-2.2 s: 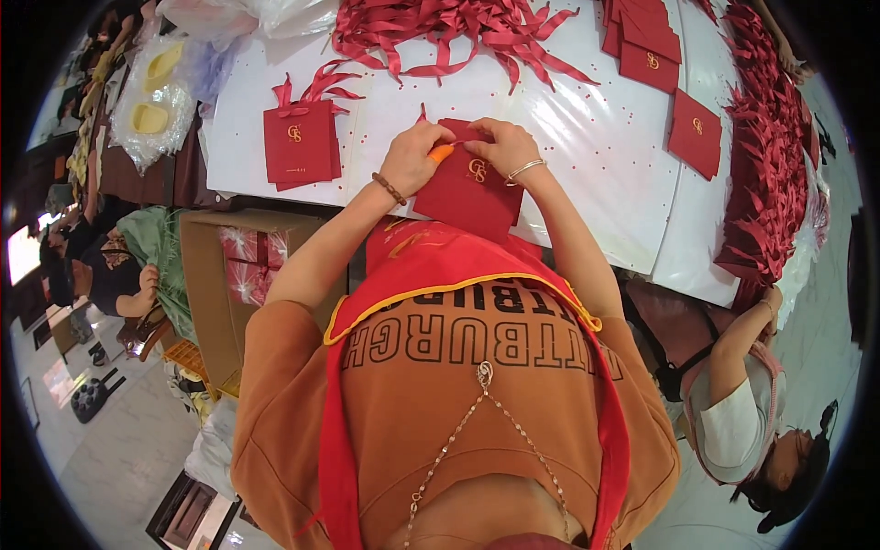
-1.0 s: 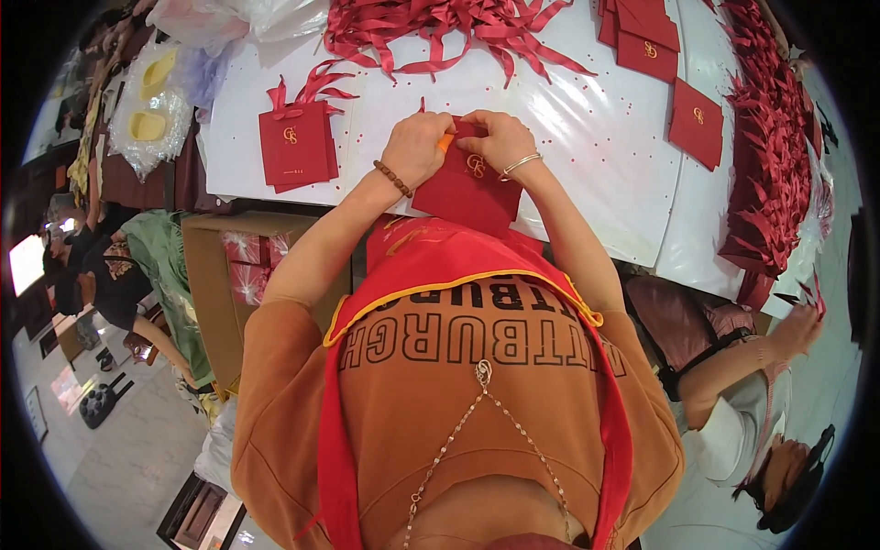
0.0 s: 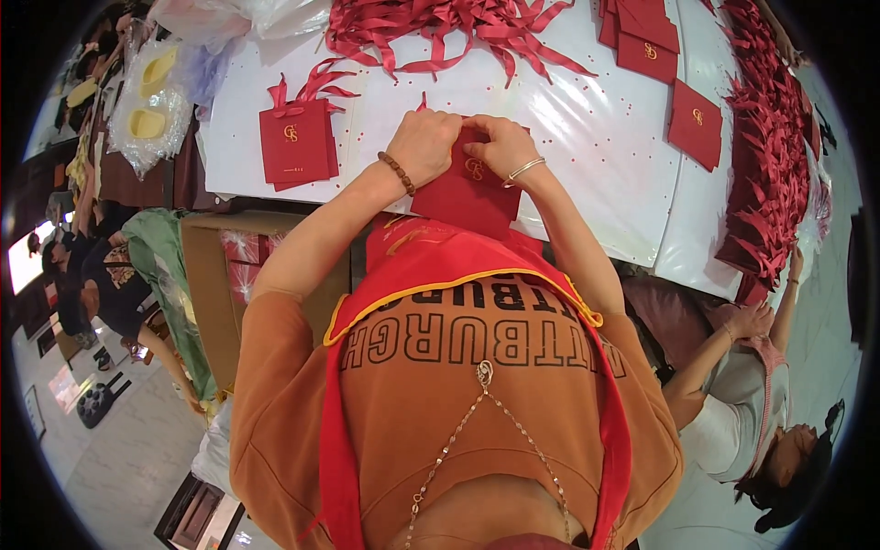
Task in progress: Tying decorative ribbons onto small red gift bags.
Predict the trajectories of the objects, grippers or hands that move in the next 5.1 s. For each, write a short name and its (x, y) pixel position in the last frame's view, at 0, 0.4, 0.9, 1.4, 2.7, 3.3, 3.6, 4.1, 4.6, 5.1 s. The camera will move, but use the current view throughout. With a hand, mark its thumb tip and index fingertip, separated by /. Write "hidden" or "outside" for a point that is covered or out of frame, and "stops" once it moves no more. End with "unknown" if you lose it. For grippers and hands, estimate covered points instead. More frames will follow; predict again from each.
small red gift bag with gold logo: (469, 183) (469, 185) (467, 184) (464, 180) (470, 177) (464, 185) (463, 187) (463, 182) (450, 182) (450, 182)
red satin ribbon: (422, 102) (424, 102) (426, 163) (419, 139) (478, 107) (471, 109) (466, 110) (468, 107) (429, 171) (428, 175)
left hand: (446, 137)/(452, 130) (453, 138)/(459, 128) (447, 122)/(443, 120) (457, 112)/(450, 122) (472, 127)/(478, 123) (484, 146)/(490, 139) (485, 153)/(489, 144) (483, 149)/(489, 141) (472, 138)/(467, 143) (478, 139)/(472, 143)
right hand: (464, 147)/(463, 126) (467, 147)/(464, 127) (464, 149)/(470, 133) (452, 156)/(454, 143) (504, 158)/(510, 145) (500, 161)/(503, 141) (499, 163)/(502, 147) (497, 157)/(498, 138) (487, 157)/(487, 141) (488, 157)/(490, 144)

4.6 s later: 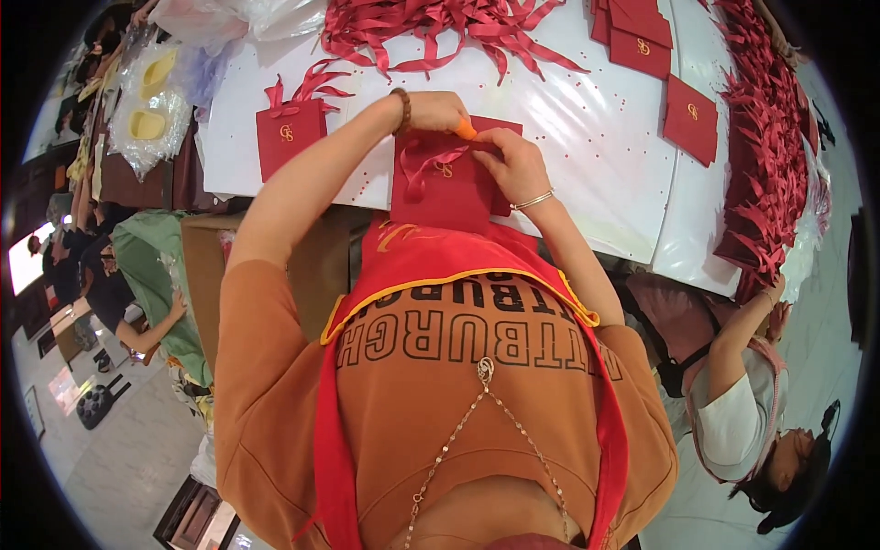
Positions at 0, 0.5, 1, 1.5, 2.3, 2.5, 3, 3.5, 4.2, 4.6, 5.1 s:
small red gift bag with gold logo: (444, 179) (444, 179) (439, 177) (433, 182) (477, 157) (478, 166) (473, 169) (469, 172) (475, 178) stops
red satin ribbon: (424, 168) (422, 172) (436, 168) (436, 158) (519, 95) (519, 115) (528, 124) (528, 134) hidden hidden hidden
red satin ribbon: hidden hidden hidden hidden (428, 64) (433, 64) (433, 94) (456, 51) (456, 123) (455, 124) (383, 164)
left hand: (466, 135)/(462, 140) (471, 135)/(466, 140) (461, 92)/(458, 98) (465, 76)/(466, 73) (444, 113)/(440, 107) (422, 73)/(417, 66) (393, 139)/(390, 134) (457, 55)/(442, 58) (454, 132)/(455, 125) (455, 132)/(454, 127) (466, 136)/(465, 127)
right hand: (480, 153)/(480, 137) (481, 153)/(483, 140) (476, 154)/(478, 138) (470, 157)/(473, 138) (537, 123)/(531, 109) (505, 146)/(520, 124) (470, 142)/(474, 125) (461, 149)/(460, 130) (473, 145)/(477, 125) (470, 147)/(473, 126) (471, 145)/(470, 127)

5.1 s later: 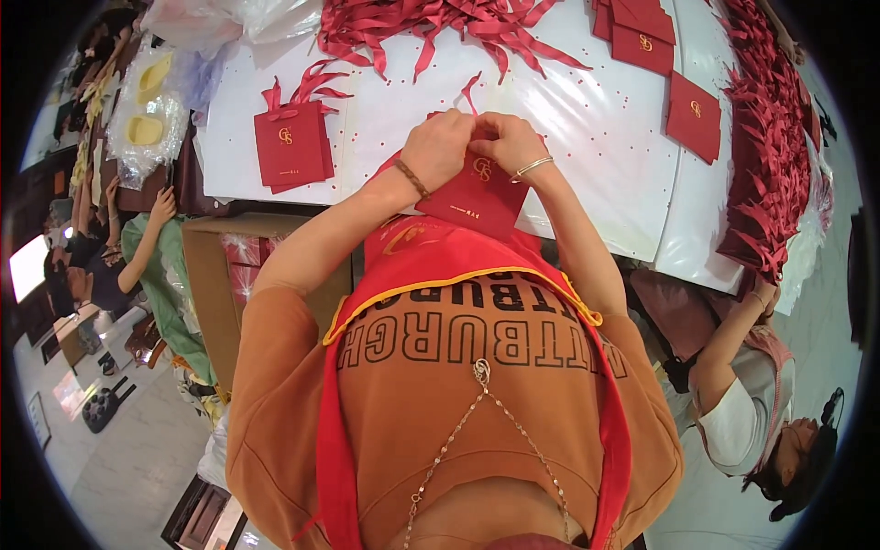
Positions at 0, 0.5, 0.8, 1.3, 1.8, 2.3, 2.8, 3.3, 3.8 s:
red satin ribbon: (384, 168) (405, 158) (400, 159) (409, 152) (391, 156) (393, 144) (458, 123) (420, 127) (418, 132)
left hand: (467, 136)/(465, 128) (457, 127)/(456, 124) (446, 143)/(437, 141) (451, 91)/(450, 89) (337, 191)/(352, 147) (377, 108)/(387, 97) (448, 133)/(446, 128) (482, 149)/(483, 143) (483, 149)/(479, 146)
right hand: (472, 146)/(471, 127) (464, 149)/(474, 135) (458, 155)/(463, 139) (461, 144)/(468, 129) (469, 144)/(468, 125) (451, 145)/(455, 126) (497, 159)/(503, 143) (498, 151)/(501, 140) (494, 157)/(498, 141)

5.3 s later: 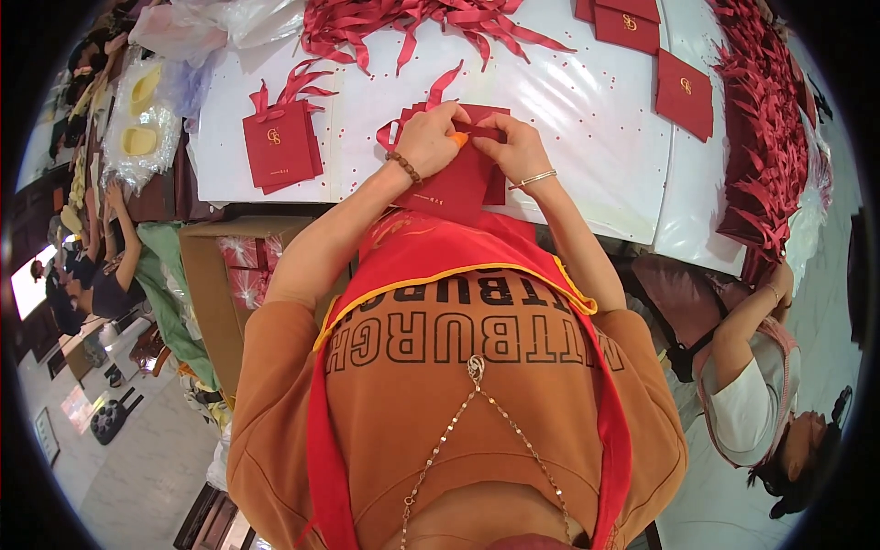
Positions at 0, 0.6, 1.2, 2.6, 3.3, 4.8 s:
small red gift bag with gold logo: (447, 175) (442, 172) (422, 168) (412, 165) (342, 147) (275, 127)
red satin ribbon: (388, 135) (385, 133) (395, 156) (409, 78) (358, 86) (282, 76)
left hand: (458, 133)/(461, 121) (460, 132)/(459, 122) (447, 128)/(442, 134) (412, 46)/(411, 55) (318, 122)/(310, 106) (393, 94)/(400, 80)
right hand: (477, 143)/(479, 129) (475, 139)/(474, 124) (461, 143)/(463, 129) (440, 159)/(447, 111) (410, 131)/(415, 104) (441, 151)/(457, 112)

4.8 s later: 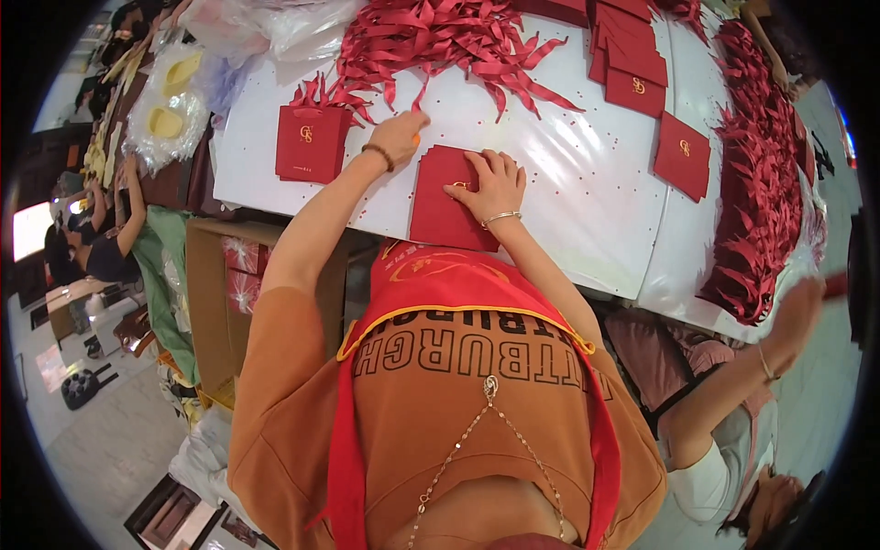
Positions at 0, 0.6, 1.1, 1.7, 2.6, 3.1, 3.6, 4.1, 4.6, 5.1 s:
red satin ribbon: (419, 96) (381, 117) (395, 113) (400, 129) (400, 131) (415, 177) (418, 180) (420, 154) (404, 144) (464, 142)
left hand: (413, 130)/(422, 117) (334, 117)/(340, 97) (427, 158)/(421, 154) (429, 166)/(434, 162) (445, 168)/(450, 159) (439, 162)/(433, 148) (439, 163)/(437, 167) (414, 114)/(397, 113) (388, 111)/(388, 100) (454, 140)/(463, 137)
right hand: (450, 190)/(469, 156) (452, 184)/(474, 154) (452, 188)/(466, 155) (448, 174)/(457, 153) (454, 171)/(456, 158) (451, 174)/(460, 161) (443, 179)/(449, 168) (460, 168)/(471, 159) stops

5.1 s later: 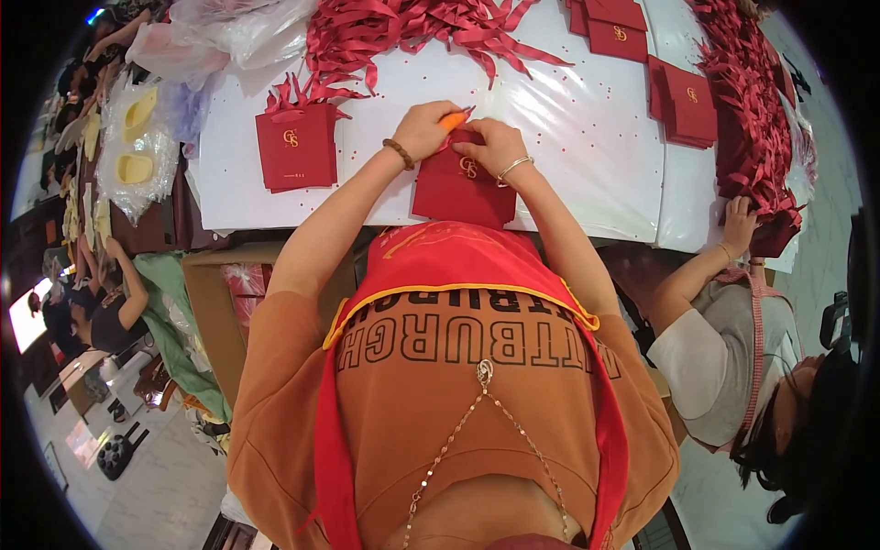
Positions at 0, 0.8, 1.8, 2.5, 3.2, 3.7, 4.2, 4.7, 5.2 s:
small red gift bag with gold logo: (465, 177) (463, 183) (457, 182) (453, 184) (445, 183) (439, 181) stops
red satin ribbon: (459, 115) (402, 147) (401, 144) (400, 144) (425, 174) (424, 181) (433, 169) stops
left hand: (448, 115)/(456, 111) (468, 155)/(464, 153) (474, 149)/(459, 156) (476, 154)/(465, 148) (463, 143)/(461, 149) (463, 130)/(452, 137) (456, 111)/(454, 118) (422, 73)/(430, 81) (444, 104)/(450, 113)
right hand: (457, 147)/(464, 132) (485, 153)/(490, 136) (488, 152)/(488, 140) (486, 156)/(485, 142) (474, 159)/(481, 142) (467, 160)/(470, 146) (471, 165)/(475, 150) (471, 165)/(474, 148) (467, 167)/(468, 152)

